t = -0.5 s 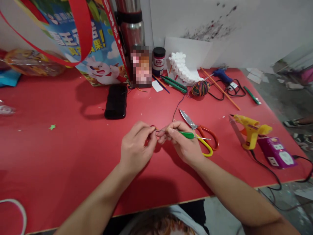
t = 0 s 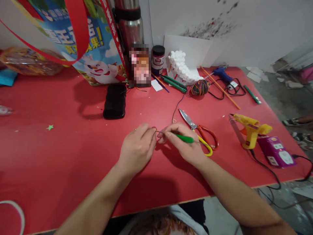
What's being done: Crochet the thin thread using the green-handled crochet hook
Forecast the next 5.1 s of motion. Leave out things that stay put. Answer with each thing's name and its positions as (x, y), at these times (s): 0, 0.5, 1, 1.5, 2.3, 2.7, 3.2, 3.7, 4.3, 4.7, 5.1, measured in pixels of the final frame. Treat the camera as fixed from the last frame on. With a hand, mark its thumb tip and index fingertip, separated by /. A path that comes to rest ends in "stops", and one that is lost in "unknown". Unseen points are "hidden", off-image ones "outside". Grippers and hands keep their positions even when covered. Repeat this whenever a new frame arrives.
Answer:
green-handled crochet hook: (184, 138) (177, 161) (187, 129) (187, 147) (195, 140) (195, 141) (190, 141) (188, 139) (188, 143) stops
right hand: (165, 133)/(163, 135) (162, 145)/(155, 144) (169, 128)/(172, 131) (168, 142)/(166, 139) (177, 134)/(171, 136) (176, 134)/(170, 136) (173, 135)/(169, 134) (173, 133)/(169, 132) (171, 135)/(167, 135) (170, 135)/(166, 134) (169, 137)/(166, 136)

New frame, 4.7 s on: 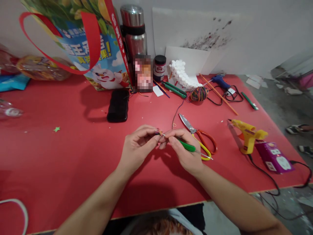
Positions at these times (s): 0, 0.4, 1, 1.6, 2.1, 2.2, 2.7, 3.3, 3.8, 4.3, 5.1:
green-handled crochet hook: (186, 146) (186, 147) (180, 161) (173, 166) (171, 168) (163, 166) (152, 170) (151, 166) (148, 159) (152, 159) (155, 172)
thin multicolored thread: (160, 133) (159, 134) (160, 136) (159, 136) (159, 140) (156, 140) (159, 139) (160, 138) (160, 138) (157, 141) (162, 139)
left hand: (160, 136)/(161, 134) (160, 137)/(160, 136) (160, 138)/(163, 138) (158, 139)/(161, 130) (160, 140)/(157, 141) (158, 139)/(155, 141) (158, 142)/(157, 141) (158, 141)/(157, 141) (153, 135)/(156, 131) (153, 136)/(156, 131) (161, 145)/(160, 147)
right hand: (170, 138)/(166, 137) (169, 140)/(166, 139) (164, 149)/(159, 147) (162, 152)/(157, 148) (160, 155)/(152, 152) (166, 154)/(155, 148) (163, 142)/(160, 133) (170, 136)/(165, 137) (176, 133)/(175, 134) (160, 148)/(159, 150) (169, 131)/(169, 134)

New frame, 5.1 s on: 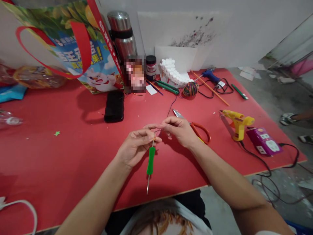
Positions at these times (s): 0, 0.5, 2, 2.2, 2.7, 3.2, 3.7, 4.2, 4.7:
green-handled crochet hook: (151, 161) (156, 144) (170, 147) (170, 148) (166, 142) (167, 146) (163, 144) (159, 145) (165, 142)
thin multicolored thread: (156, 132) (150, 128) (153, 129) (153, 129) (151, 128) (153, 131) (151, 132) (149, 129) (147, 125)
left hand: (155, 137)/(154, 139) (149, 125)/(148, 125) (153, 131)/(153, 129) (153, 131)/(153, 130) (152, 130)/(149, 129) (155, 132)/(151, 131) (151, 130)/(148, 131) (150, 127)/(147, 127) (150, 127)/(150, 124)
right hand: (162, 124)/(163, 127) (151, 146)/(152, 119) (161, 141)/(150, 133) (160, 141)/(150, 133) (153, 141)/(160, 116) (153, 136)/(152, 127) (148, 139)/(154, 140) (150, 146)/(151, 129) (157, 139)/(153, 132)

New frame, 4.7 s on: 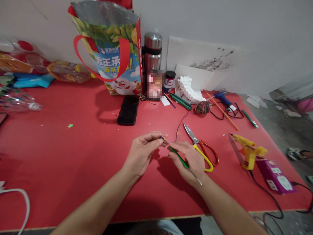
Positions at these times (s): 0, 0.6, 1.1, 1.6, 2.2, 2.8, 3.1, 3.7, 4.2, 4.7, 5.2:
green-handled crochet hook: (179, 158) (182, 159) (178, 166) (173, 160) (175, 162) (174, 158) (177, 158) (179, 160) (177, 156) (180, 155) (183, 154)
left hand: (166, 140)/(166, 136) (164, 139)/(165, 137) (165, 139)/(163, 133) (163, 138)/(159, 129) (162, 138)/(161, 128) (164, 140)/(159, 128) (167, 144)/(163, 130) (167, 144)/(168, 133) (168, 146)/(166, 132) (167, 142)/(164, 129) (166, 140)/(164, 128)
right hand: (171, 152)/(169, 146) (171, 152)/(168, 145) (170, 157)/(164, 148) (167, 154)/(166, 140) (169, 156)/(164, 143) (167, 153)/(164, 140) (169, 152)/(165, 141) (171, 153)/(165, 143) (170, 151)/(165, 142) (170, 149)/(166, 140) (174, 149)/(168, 143)

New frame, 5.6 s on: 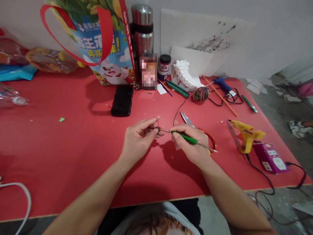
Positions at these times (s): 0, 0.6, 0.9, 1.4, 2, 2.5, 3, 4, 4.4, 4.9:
green-handled crochet hook: (187, 138) (191, 132) (190, 134) (189, 138) (184, 140) (177, 147) (169, 151) (171, 147) (186, 140) (192, 132)
thin multicolored thread: (159, 129) (161, 131) (161, 130) (160, 128) (159, 128) (159, 129) (159, 128) (159, 128) (158, 129) (163, 134)
left hand: (162, 130)/(160, 118) (163, 132)/(162, 118) (163, 130)/(161, 116) (161, 130)/(160, 114) (161, 129)/(158, 114) (160, 126)/(157, 115) (161, 128)/(156, 116) (161, 128)/(157, 115) (159, 130)/(161, 115) (165, 134)/(166, 121)
right hand: (174, 134)/(169, 132) (178, 130)/(175, 129) (178, 130)/(175, 130) (176, 133)/(172, 131) (173, 136)/(167, 131) (168, 141)/(162, 134) (164, 142)/(158, 132) (164, 140)/(159, 132) (174, 136)/(169, 134) (182, 132)/(177, 130)

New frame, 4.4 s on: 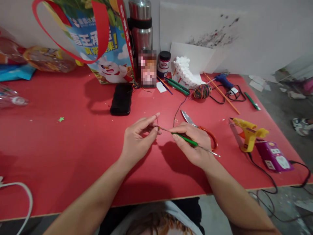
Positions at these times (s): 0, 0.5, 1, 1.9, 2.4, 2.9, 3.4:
green-handled crochet hook: (186, 139) (193, 131) (190, 135) (183, 136) (184, 135) (184, 135) (169, 142)
thin multicolored thread: (158, 128) (163, 133) (163, 132) (158, 131) (160, 127) (161, 129) (156, 128)
left hand: (159, 129)/(160, 113) (164, 133)/(166, 120) (165, 134)/(167, 120) (164, 135)/(162, 119) (161, 130)/(161, 116) (163, 131)/(159, 116) (158, 126)/(155, 115)
right hand: (174, 136)/(168, 133) (182, 131)/(177, 129) (180, 134)/(175, 130) (173, 133)/(169, 129) (174, 131)/(169, 128) (175, 130)/(169, 128) (161, 137)/(157, 126)

